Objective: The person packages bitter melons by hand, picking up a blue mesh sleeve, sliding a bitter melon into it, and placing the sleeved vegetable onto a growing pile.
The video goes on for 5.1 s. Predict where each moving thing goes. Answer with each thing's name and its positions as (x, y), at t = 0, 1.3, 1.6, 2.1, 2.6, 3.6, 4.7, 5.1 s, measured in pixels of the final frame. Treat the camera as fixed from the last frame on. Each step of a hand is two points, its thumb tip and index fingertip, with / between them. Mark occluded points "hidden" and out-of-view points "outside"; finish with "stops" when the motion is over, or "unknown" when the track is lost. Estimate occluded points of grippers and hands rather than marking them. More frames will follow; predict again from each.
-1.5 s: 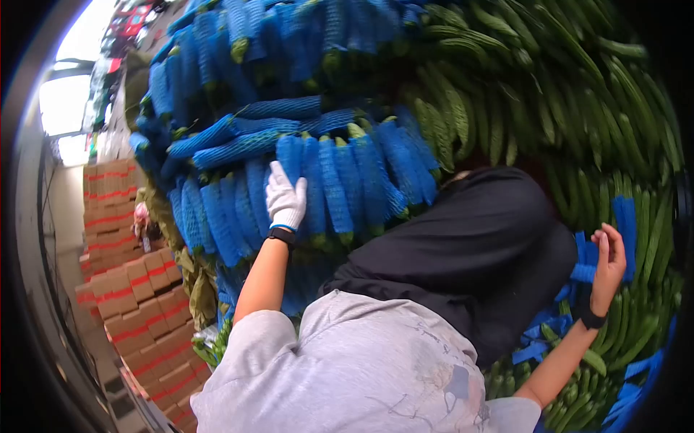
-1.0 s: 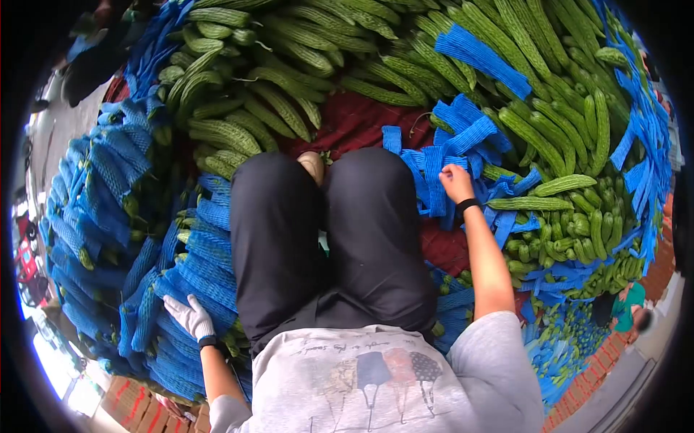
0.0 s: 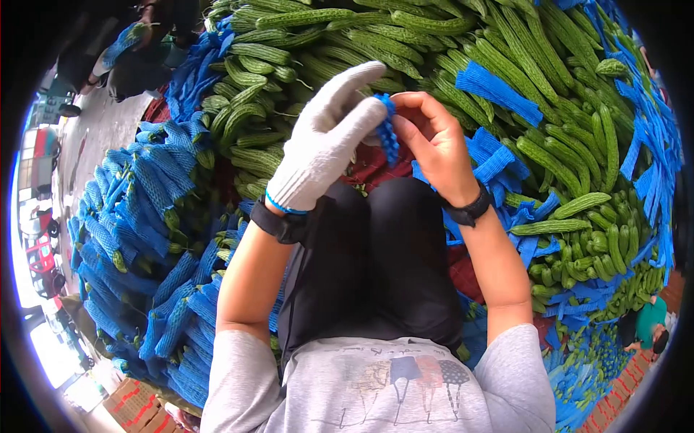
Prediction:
blue mesh sleeve: (387, 128) (403, 129) (332, 160) (303, 146) (297, 122) (274, 170) (208, 251) (203, 220)
green bitter melon: (304, 18) (304, 18) (304, 18) (304, 18) (304, 18) (292, 18) (171, 147) (192, 223)
left hand: (382, 108)/(380, 72) (444, 289)/(496, 227) (331, 154)/(330, 121) (274, 151)/(265, 130) (291, 163)/(293, 146) (295, 162)/(306, 144) (215, 200)/(209, 176) (222, 274)/(199, 244)
right hand: (390, 124)/(391, 105) (433, 142)/(432, 129) (332, 151)/(339, 138) (311, 114)/(312, 121) (226, 178)/(228, 169) (321, 20)/(322, 4) (199, 201)/(207, 188) (213, 124)/(225, 106)

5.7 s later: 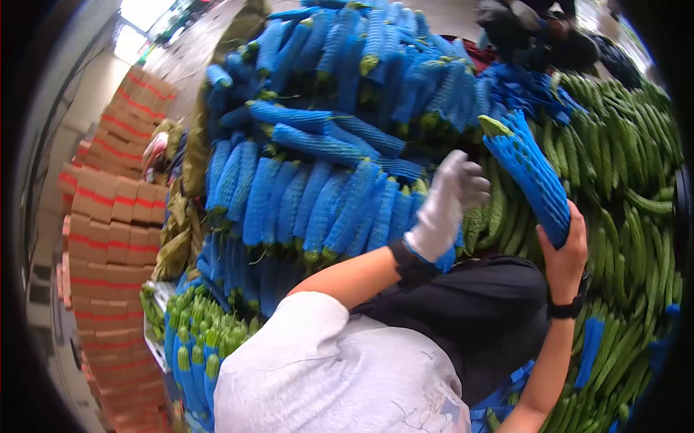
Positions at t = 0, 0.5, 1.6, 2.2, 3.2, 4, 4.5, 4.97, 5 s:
blue mesh sleeve: (531, 176) (285, 150) hidden hidden hidden hidden hidden hidden hidden
green bitter melon: (527, 173) (281, 149) hidden hidden hidden hidden hidden hidden hidden
blue mesh sleeve: (591, 346) hidden (592, 340) (589, 279) (565, 233) (565, 214) (536, 217) (529, 213) (528, 214)
green bitter melon: hidden hidden (572, 234) (572, 234) (572, 234) (572, 234) (545, 220) (569, 242) (574, 244)
left hand: (450, 166)/(467, 155) (299, 154)/(270, 140) (430, 147)/(437, 136) (588, 250)/(587, 250) (555, 261)/(565, 263) (556, 208)/(556, 212) (536, 200)/(535, 200) (547, 225)/(542, 207) (545, 229)/(543, 209)
right hand: (549, 227)/(571, 200) (566, 257)/(568, 241) (580, 332)/(588, 332) (592, 294)/(600, 283) (560, 226)/(559, 232) (547, 239)/(546, 238) (534, 239)/(544, 236) (563, 263)/(570, 263) (568, 266)/(574, 268)

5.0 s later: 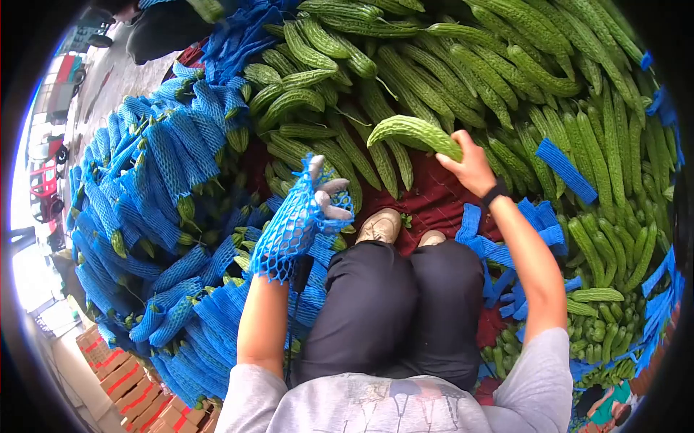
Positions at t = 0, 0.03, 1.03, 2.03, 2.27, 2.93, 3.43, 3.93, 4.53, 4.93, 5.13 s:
blue mesh sleeve: (295, 225) (295, 227) (282, 300) (279, 214) (257, 206) (282, 249) (284, 241) (225, 233) (182, 363) (208, 345) hidden
green bitter melon: (418, 131) (422, 131) (285, 292) (268, 217) (255, 207) (277, 254) (275, 246) (217, 237) (178, 362) (206, 343) hidden
left hand: (336, 199)/(326, 161) (339, 206)/(329, 161) (305, 300)/(280, 266) (226, 283)/(238, 277) (216, 283)/(223, 281) (242, 319)/(226, 277) (228, 314)/(223, 274) (234, 294)/(258, 268) (203, 373)/(179, 363) (216, 353)/(197, 348) (211, 332)/(193, 319)
right hand: (438, 156)/(450, 141) (447, 159)/(460, 145) (292, 219)/(300, 211) (327, 230)/(335, 200) (364, 178)/(382, 168) (331, 213)/(355, 202) (352, 180)/(372, 142) (290, 267)/(261, 240) (447, 213)/(439, 202) (496, 148)/(489, 141) (473, 170)/(474, 166)

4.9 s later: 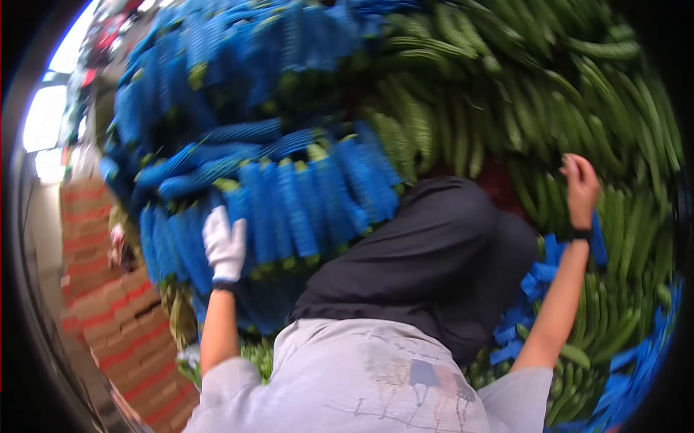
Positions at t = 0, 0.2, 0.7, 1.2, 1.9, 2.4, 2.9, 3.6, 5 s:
blue mesh sleeve: (597, 240) (597, 240) (597, 240) (572, 158) (478, 117) (521, 149) (455, 106) (442, 128) (583, 325)
green bitter melon: hidden hidden (496, 119) (496, 119) (496, 119) (496, 119) (496, 119) (487, 116) (639, 307)
left hand: (239, 223)/(219, 209) (278, 182)/(269, 159) (425, 141)/(429, 133) (488, 132)/(492, 126) (445, 124)/(448, 103) (472, 166)/(482, 154) (439, 127)/(440, 118) (431, 103)/(440, 101) (592, 327)/(622, 296)
right hand: (571, 161)/(568, 156) (538, 180)/(539, 178) (579, 223)/(591, 220) (580, 175)/(584, 164) (490, 108)/(484, 105) (479, 115)/(484, 119) (461, 139)/(469, 134) (489, 138)/(497, 123) (628, 322)/(626, 288)

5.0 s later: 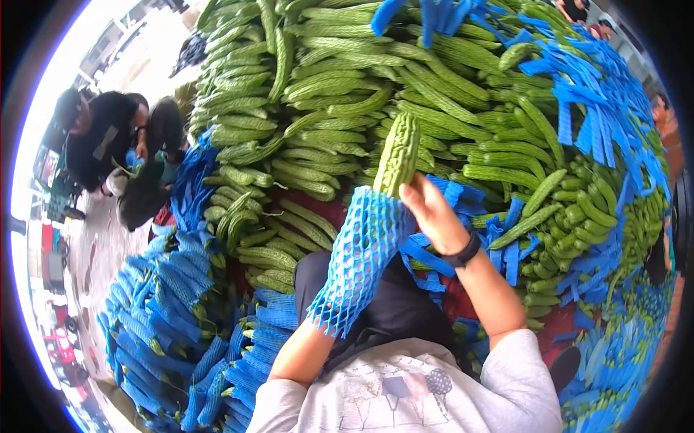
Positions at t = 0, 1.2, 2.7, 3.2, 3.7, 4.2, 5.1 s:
blue mesh sleeve: (358, 258) (395, 218) (533, 320) outside outside hidden hidden
green bitter melon: (394, 168) (385, 218) (523, 308) outside outside hidden hidden
left hand: (390, 236)/(372, 195) (364, 294)/(351, 252) (499, 277)/(504, 280) (515, 280)/(521, 283) (506, 281)/(513, 270) (389, 223)/(402, 212) (316, 236)/(328, 224)
right hand: (404, 186)/(391, 172) (450, 197)/(441, 199) (523, 344)/(546, 336) outside outside (523, 369)/(527, 366) (451, 246)/(455, 239)

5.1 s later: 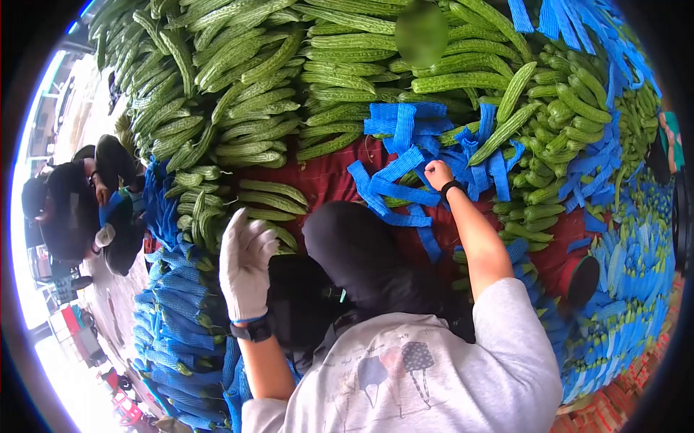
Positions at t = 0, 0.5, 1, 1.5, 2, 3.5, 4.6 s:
blue mesh sleeve: (447, 162) (429, 153) (278, 209) (236, 256) (215, 265) (210, 263) (208, 320)
green bitter melon: hidden hidden hidden hidden hidden (240, 152) (165, 235)
left hand: (226, 235)/(241, 214) (227, 259)/(237, 244) (289, 223)/(266, 184) (232, 271)/(216, 242) (244, 297)/(239, 292) (201, 250)/(204, 241) (213, 295)/(197, 279)
right hand: (424, 174)/(427, 164) (431, 159)/(431, 153) (296, 207)/(267, 190) (256, 219)/(248, 213) (216, 251)/(220, 241) (259, 155)/(254, 144) (195, 303)/(206, 286)

